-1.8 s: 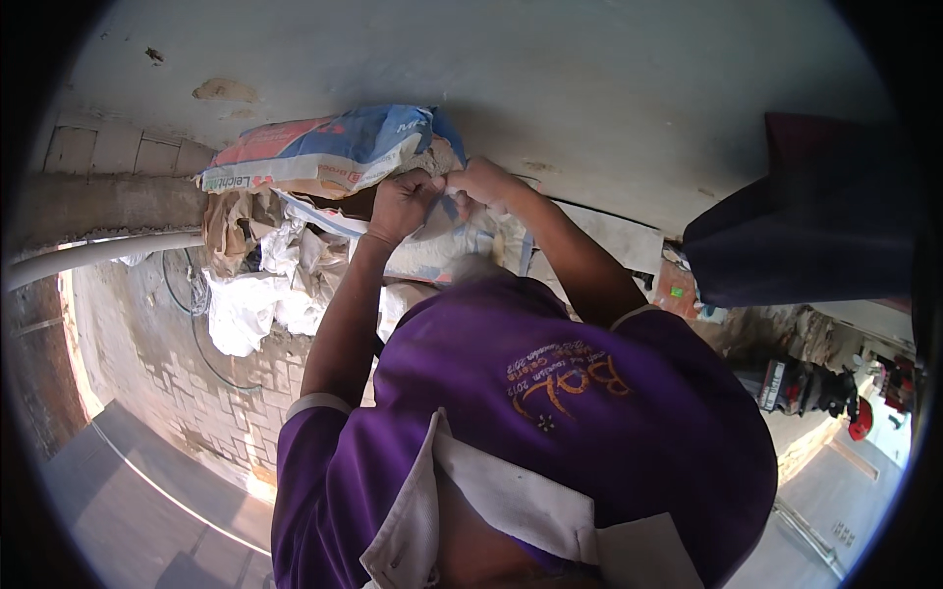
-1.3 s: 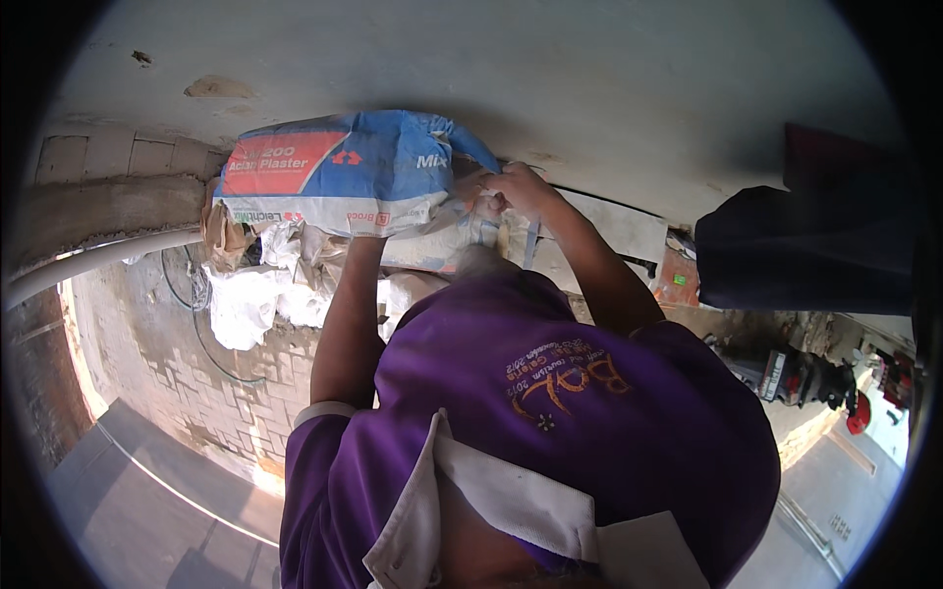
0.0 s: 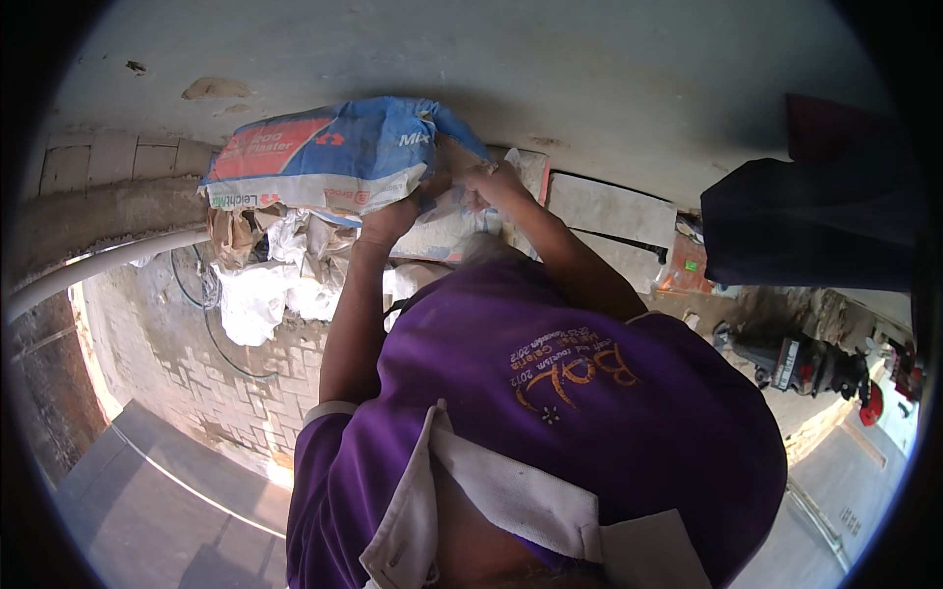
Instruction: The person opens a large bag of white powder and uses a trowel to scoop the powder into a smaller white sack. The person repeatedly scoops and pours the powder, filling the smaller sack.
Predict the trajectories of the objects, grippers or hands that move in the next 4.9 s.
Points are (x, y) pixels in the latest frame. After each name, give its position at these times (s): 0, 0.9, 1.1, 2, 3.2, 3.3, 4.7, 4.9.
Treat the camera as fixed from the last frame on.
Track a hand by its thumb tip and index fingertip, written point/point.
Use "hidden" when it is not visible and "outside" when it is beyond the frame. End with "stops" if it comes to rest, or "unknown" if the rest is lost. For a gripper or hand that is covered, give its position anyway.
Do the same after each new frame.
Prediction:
blue and red paper plaster bag: (336, 162) (345, 153) (348, 155) (340, 156) (345, 156) (347, 156) (353, 168) (382, 167)
left hand: (430, 188)/(421, 174) (445, 206)/(452, 192) (449, 207)/(440, 203) (436, 203)/(430, 185) (445, 209)/(448, 182) (447, 211)/(449, 182) (278, 292)/(282, 288) (314, 325)/(314, 322)
right hand: (464, 171)/(465, 185) (445, 182)/(436, 193) (445, 191)/(448, 204) (447, 180)/(451, 189) (474, 160)/(485, 158) (479, 158)/(488, 155) (470, 177)/(480, 185) (499, 195)/(519, 199)

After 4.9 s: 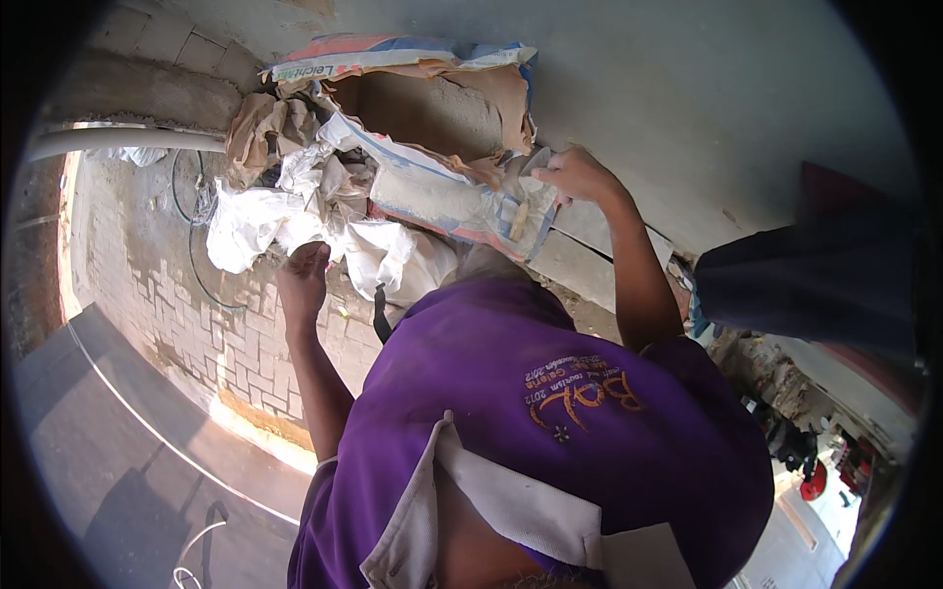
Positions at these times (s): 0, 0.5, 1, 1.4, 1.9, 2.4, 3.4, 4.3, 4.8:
left hand: (323, 248)/(322, 247) (356, 398)/(367, 408) (316, 449)/(336, 445) (259, 451)/(277, 437) (290, 441)/(301, 442) (247, 428)/(254, 427) (160, 383)/(165, 385) (94, 317)/(99, 319) (72, 260)/(75, 263)
right hand: (537, 177)/(551, 187) (528, 278)/(538, 283) (409, 300)/(430, 306) (373, 324)/(398, 326) (260, 294)/(281, 293) (201, 301)/(205, 295) (104, 280)/(107, 279) (85, 228)/(88, 227) (104, 207)/(107, 206)

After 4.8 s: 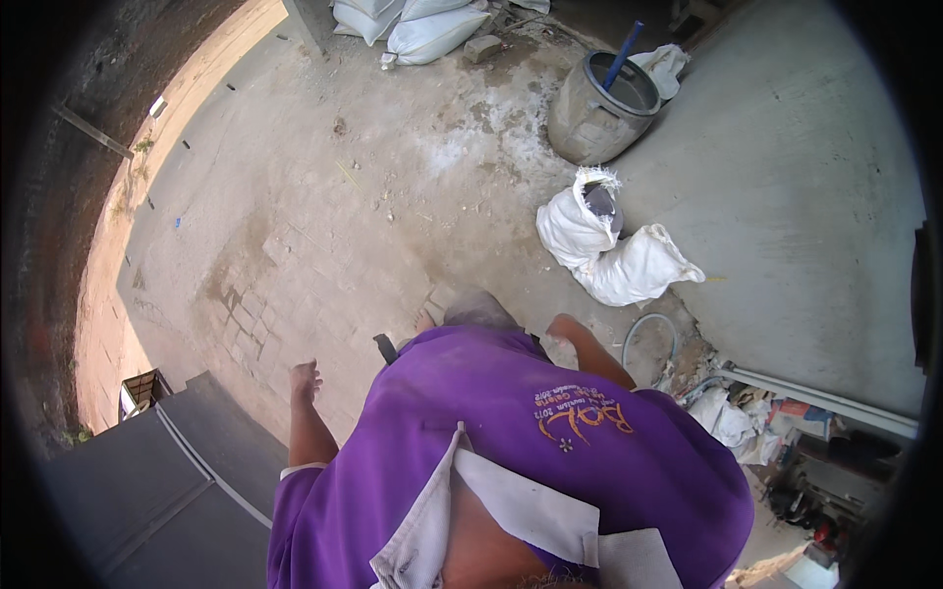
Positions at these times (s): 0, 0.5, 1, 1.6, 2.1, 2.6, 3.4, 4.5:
left hand: (316, 359)/(317, 366) (338, 194)/(335, 205) (325, 190)/(324, 203) outside outside outside outside outside
right hand: (547, 332)/(551, 332) (517, 199)/(523, 204) outside/(505, 4) (523, 1)/(522, 9) outside outside outside outside

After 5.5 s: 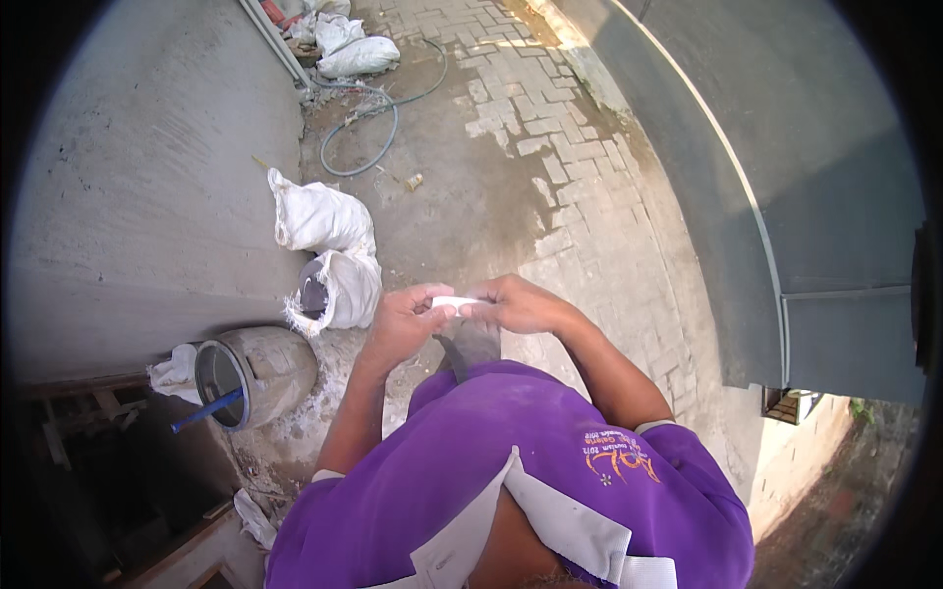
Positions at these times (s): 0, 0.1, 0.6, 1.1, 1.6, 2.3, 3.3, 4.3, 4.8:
small white blade case: (457, 302) (469, 271) (612, 125) (573, 37) outside outside outside outside outside
left hand: (448, 310)/(449, 294) (465, 279)/(467, 269) (450, 78)/(452, 77) (547, 61)/(541, 68) (546, 14)/(537, 15) outside outside outside outside
right hand: (468, 311)/(471, 311) (479, 282)/(483, 281) (607, 140)/(599, 153) (573, 57)/(571, 59) outside/(554, 1) outside outside outside outside

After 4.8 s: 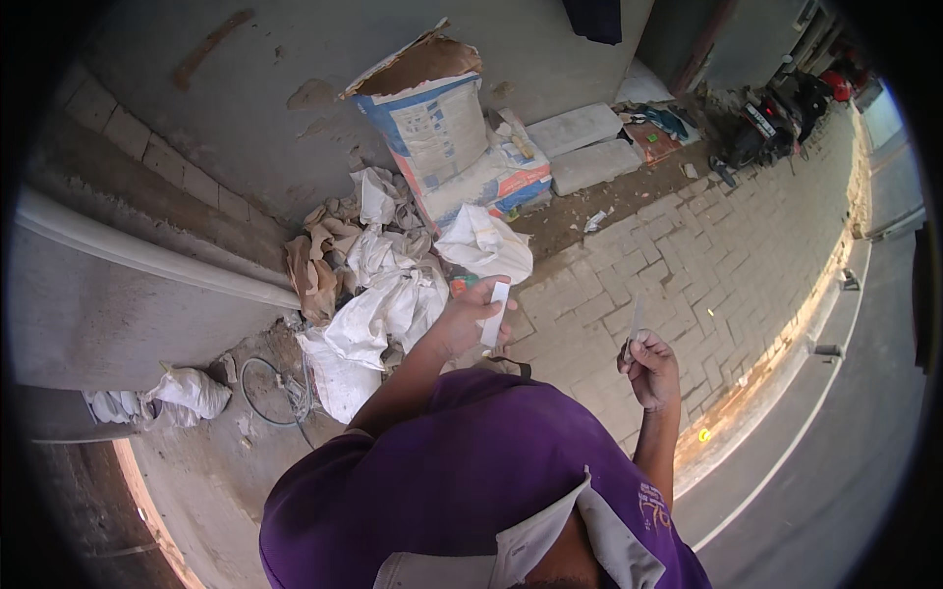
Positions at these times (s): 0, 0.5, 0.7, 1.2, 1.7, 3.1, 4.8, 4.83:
blue and red paper plaster bag: (427, 115) (427, 115) (427, 115) (423, 106) (406, 118) (391, 131) (407, 120) (404, 122)
small white blade case: (495, 314) (529, 213) hidden hidden hidden hidden hidden hidden
thin metal cutter blade: (635, 324) (689, 218) (680, 170) (623, 141) (536, 111) (469, 97) (460, 123) (459, 123)
left hand: (498, 300)/(507, 280) (546, 188)/(532, 195) (517, 157)/(507, 168) (466, 82)/(448, 76) (473, 94)/(461, 92) (462, 96)/(457, 99) (468, 102)/(444, 86) (469, 106)/(447, 89)
right hand: (638, 340)/(636, 341) (689, 232)/(690, 235) (686, 186)/(682, 182) (628, 151)/(627, 152) (545, 117)/(545, 121) (483, 99)/(481, 102) (466, 125)/(468, 131) (465, 125)/(467, 131)

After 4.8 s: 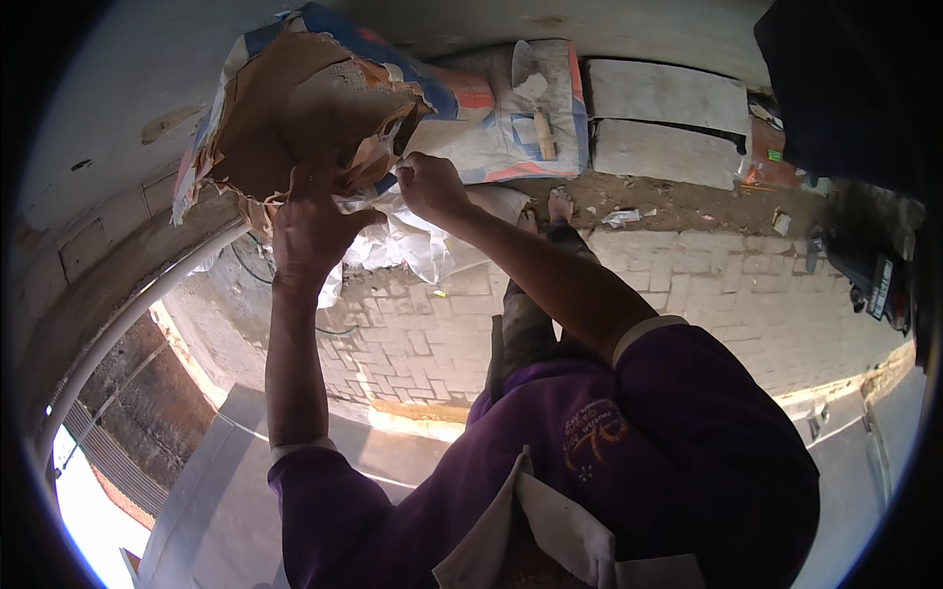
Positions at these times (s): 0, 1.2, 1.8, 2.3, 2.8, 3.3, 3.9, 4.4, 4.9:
blue and red paper plaster bag: (317, 118) (312, 129) (333, 140) (335, 134) (323, 133) (285, 169) (278, 171) (301, 150) (307, 144)
thin metal cutter blade: (395, 159) (401, 140) (361, 181) (350, 155) (335, 163) (321, 159) (316, 162) (322, 167) (298, 172)
left hand: (374, 215)/(338, 158) (373, 151)/(355, 146) (339, 138)/(313, 131) (301, 120)/(275, 110) (291, 109)/(266, 91) (232, 114)/(227, 84) (203, 137)/(195, 113) (186, 154)/(173, 151) (168, 216)/(157, 212)
right hand: (401, 171)/(407, 174) (399, 162)/(407, 169) (362, 195)/(372, 201) (349, 171)/(354, 177) (329, 180)/(333, 185) (315, 166)/(322, 175) (306, 172)/(312, 176) (313, 183)/(320, 192) (298, 188)/(300, 190)

